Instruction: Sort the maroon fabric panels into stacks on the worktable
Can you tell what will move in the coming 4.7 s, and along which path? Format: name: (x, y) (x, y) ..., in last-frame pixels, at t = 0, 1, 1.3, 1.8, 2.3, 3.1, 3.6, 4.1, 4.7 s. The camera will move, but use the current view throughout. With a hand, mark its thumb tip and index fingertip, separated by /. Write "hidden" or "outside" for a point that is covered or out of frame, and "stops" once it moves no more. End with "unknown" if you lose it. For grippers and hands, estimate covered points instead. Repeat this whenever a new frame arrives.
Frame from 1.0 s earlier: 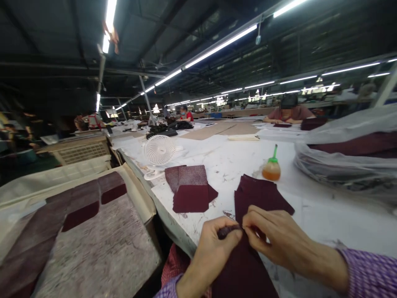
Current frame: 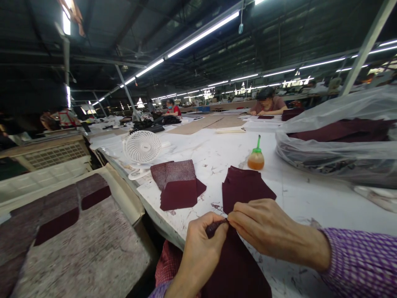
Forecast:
maroon fabric panel: (234, 267) (243, 269) (245, 270) (228, 263) (240, 274) (251, 279) (257, 269) (259, 269) (260, 271)
left hand: (228, 222)/(232, 230) (229, 224)/(234, 235) (229, 227)/(236, 233) (227, 220)/(224, 227) (241, 241)/(239, 229) (237, 228)/(242, 235) (233, 222)/(241, 225) (236, 223)/(243, 234) (232, 228)/(241, 228)
right hand: (237, 220)/(240, 230) (239, 221)/(240, 231) (241, 222)/(241, 230) (236, 201)/(232, 208) (245, 226)/(249, 232) (259, 227)/(254, 230) (255, 216)/(253, 220) (257, 221)/(255, 225) (256, 224)/(239, 223)

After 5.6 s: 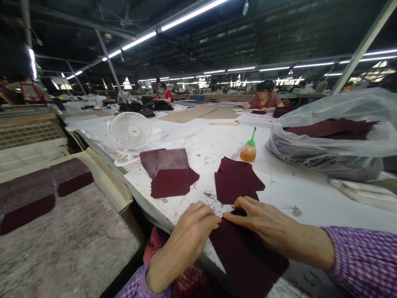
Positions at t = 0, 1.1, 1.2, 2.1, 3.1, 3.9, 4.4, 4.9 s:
maroon fabric panel: (247, 255) (241, 260) (240, 261) (239, 195) (242, 175) stops
maroon fabric panel: (171, 183) (171, 183) (171, 183) (171, 183) (172, 179) (191, 204) (214, 210) (236, 216)
left hand: (216, 223)/(222, 227) (204, 224)/(208, 231) (201, 226)/(208, 230) (179, 198)/(180, 193) (164, 179)/(164, 181) (202, 225)/(203, 227) (227, 213)/(221, 196) (229, 208)/(235, 209)
right hand: (247, 220)/(223, 217) (240, 219)/(210, 218) (239, 221)/(208, 221) (235, 181)/(230, 176) (183, 180)/(184, 184) (203, 194)/(203, 181) unknown

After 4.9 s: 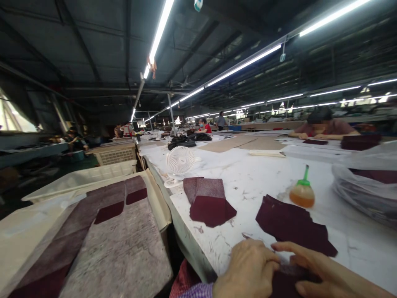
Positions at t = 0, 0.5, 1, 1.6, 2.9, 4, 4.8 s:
maroon fabric panel: (289, 283) outside outside outside outside outside (287, 274)
left hand: (277, 265)/(286, 271) (275, 264)/(284, 268) (276, 265)/(285, 269) (276, 264)/(286, 277) (247, 271)/(250, 284) (242, 281)/(248, 291) (220, 227)/(219, 216)
right hand: (299, 289)/(271, 251) (304, 256)/(296, 260) (300, 264)/(293, 264) (313, 262)/(289, 253) (298, 292)/(259, 278) outside/(242, 282) (275, 233)/(269, 235)

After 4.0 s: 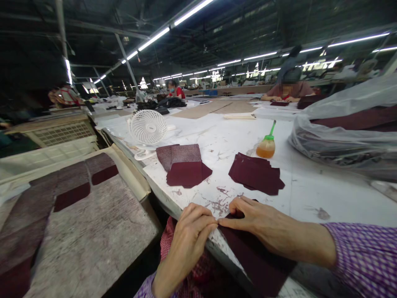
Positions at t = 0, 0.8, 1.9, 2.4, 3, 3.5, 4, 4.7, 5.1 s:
maroon fabric panel: (256, 253) (252, 209) (264, 171) stops
maroon fabric panel: (186, 174) (186, 174) (185, 173) (187, 172) (136, 166) (196, 199) (244, 224) (261, 244) (262, 245)
left hand: (216, 223)/(220, 228) (196, 186)/(195, 177) (184, 174)/(187, 180) (185, 172)/(187, 177) (125, 165)/(123, 165) (204, 199)/(203, 208) (233, 204)/(235, 199) (244, 209)/(253, 209) (243, 207)/(252, 209)
right hand: (244, 226)/(216, 222) (244, 180)/(238, 183) (194, 173)/(186, 168) (204, 169)/(196, 168) (193, 177)/(191, 171) (202, 182)/(204, 172) (256, 218)/(233, 188) (268, 200)/(260, 201) (264, 202)/(260, 205)

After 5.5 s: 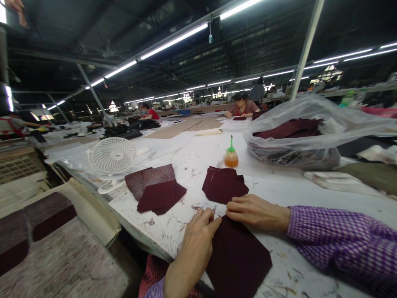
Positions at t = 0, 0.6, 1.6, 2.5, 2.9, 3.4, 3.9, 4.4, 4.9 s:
maroon fabric panel: (237, 258) (236, 257) (230, 269) (226, 269) (219, 250) (223, 189) (221, 180) stops
maroon fabric panel: (159, 197) (159, 197) (159, 197) (159, 197) (159, 197) (162, 192) (160, 194) (158, 195) (135, 189)
left hand: (215, 223)/(225, 225) (209, 229)/(215, 234) (196, 240)/(200, 239) (177, 231)/(182, 220) (171, 207)/(169, 202) (161, 200)/(166, 200) (154, 196)/(159, 196) (157, 196)/(159, 197) (128, 190)/(132, 192)
right hand: (233, 216)/(231, 217) (231, 218)/(219, 221) (227, 230)/(203, 234) (224, 231)/(192, 238) (227, 232)/(202, 219) (224, 174)/(215, 172) (177, 192)/(174, 197) (169, 196)/(159, 191) (165, 198)/(161, 195)

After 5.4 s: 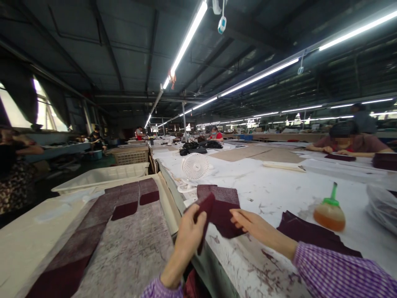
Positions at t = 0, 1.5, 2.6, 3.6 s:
maroon fabric panel: (205, 214) outside outside outside
left hand: (206, 211)/(207, 213) outside (286, 294)/outside (236, 238)/(232, 227)
right hand: (233, 213)/(229, 213) outside outside (310, 293)/(317, 297)

